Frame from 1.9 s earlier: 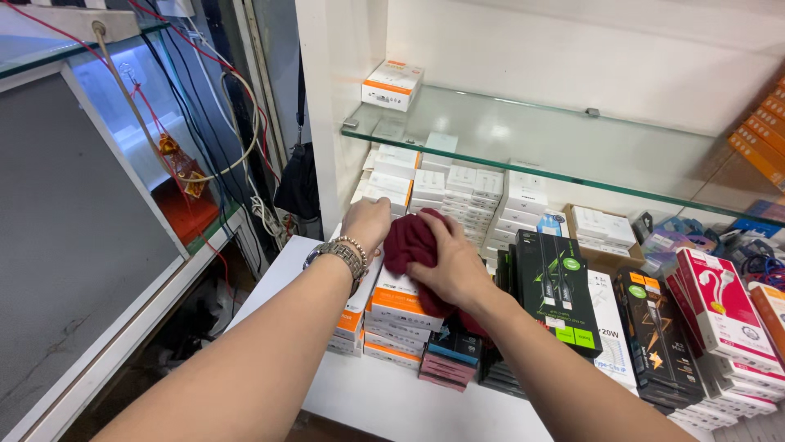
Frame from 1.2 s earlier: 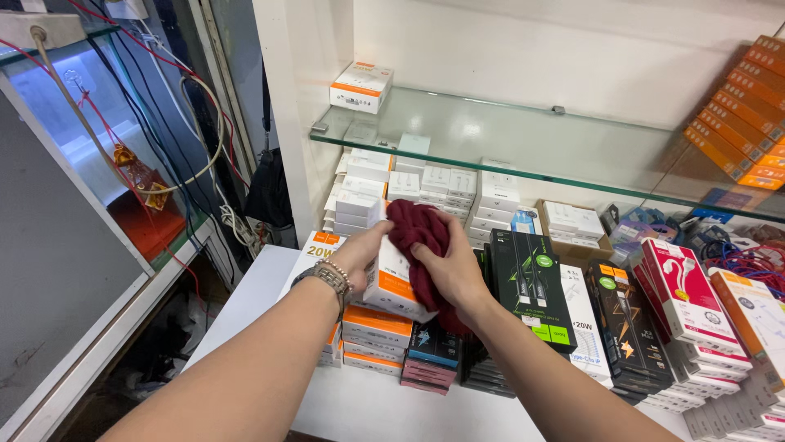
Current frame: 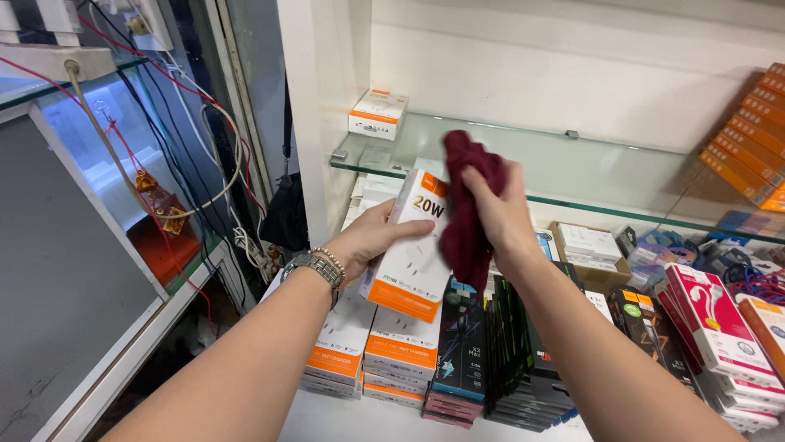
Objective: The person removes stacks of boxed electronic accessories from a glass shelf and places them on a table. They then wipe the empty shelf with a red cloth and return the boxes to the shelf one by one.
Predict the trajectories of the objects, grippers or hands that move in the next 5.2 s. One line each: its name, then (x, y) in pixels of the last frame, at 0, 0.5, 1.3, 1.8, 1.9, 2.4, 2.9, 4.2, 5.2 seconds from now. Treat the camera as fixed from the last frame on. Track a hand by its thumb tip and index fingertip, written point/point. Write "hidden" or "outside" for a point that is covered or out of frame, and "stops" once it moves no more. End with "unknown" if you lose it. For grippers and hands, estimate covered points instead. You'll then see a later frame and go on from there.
dark red cloth: (467, 206) (457, 206) (448, 256) (439, 264) (450, 243) (419, 249) (410, 335) (435, 338) (435, 338)
white and orange 20W charger box: (415, 243) (418, 201) (438, 205) (400, 251) (399, 241) (397, 227) (358, 229) (380, 97) (382, 105)
left hand: (428, 223)/(425, 213) (427, 225)/(416, 193) (457, 192)/(419, 189) (385, 198)/(379, 204) (386, 199)/(381, 198) (403, 174)/(436, 195) (306, 195)/(347, 199) (388, 127)/(370, 103) (395, 154)/(397, 146)
right hand: (465, 175)/(480, 168) (470, 163)/(473, 161) (468, 187)/(428, 195) (427, 235)/(452, 209) (441, 223)/(453, 208) (428, 215)/(420, 207) (414, 331)/(431, 296) (401, 101)/(398, 106) (414, 125)/(415, 127)

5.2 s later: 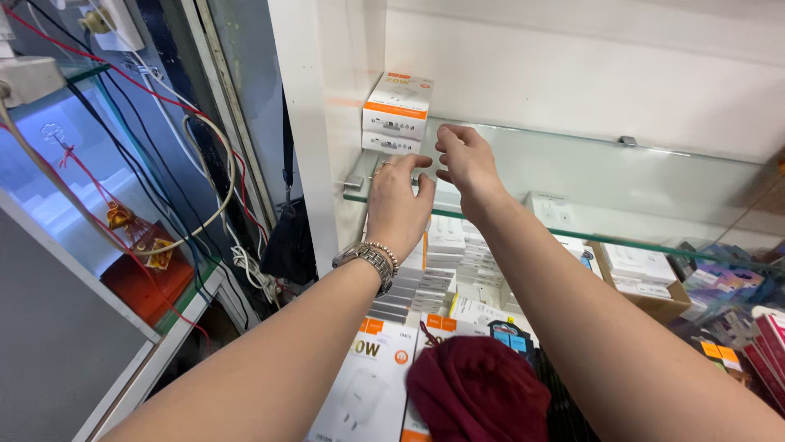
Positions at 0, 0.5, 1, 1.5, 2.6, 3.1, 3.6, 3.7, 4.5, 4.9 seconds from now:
dark red cloth: (476, 390) (476, 390) (464, 365) (477, 371) (492, 263) (443, 292) (446, 371) (456, 374) (490, 376) (490, 376)
white and orange 20W charger box: (429, 356) (429, 356) (429, 356) (445, 359) (454, 299) (400, 263) (428, 261) (437, 271) (440, 178) (434, 118)
left hand: (424, 176)/(425, 164) (399, 266)/(394, 264) (432, 320)/(407, 309) (482, 309)/(461, 275) (488, 284)/(479, 249) (359, 228)/(377, 227) (370, 232)/(397, 233) (370, 226)/(402, 229) (411, 162)/(393, 155) (409, 111)/(397, 91)
right hand: (444, 132)/(443, 132) (436, 357)/(452, 297) (490, 363)/(502, 318) (495, 379)/(511, 332) (532, 229)/(519, 215) (478, 378)/(504, 320) outside/(486, 377) (472, 413)/(482, 372) (471, 205)/(464, 190) (458, 159)/(457, 138)

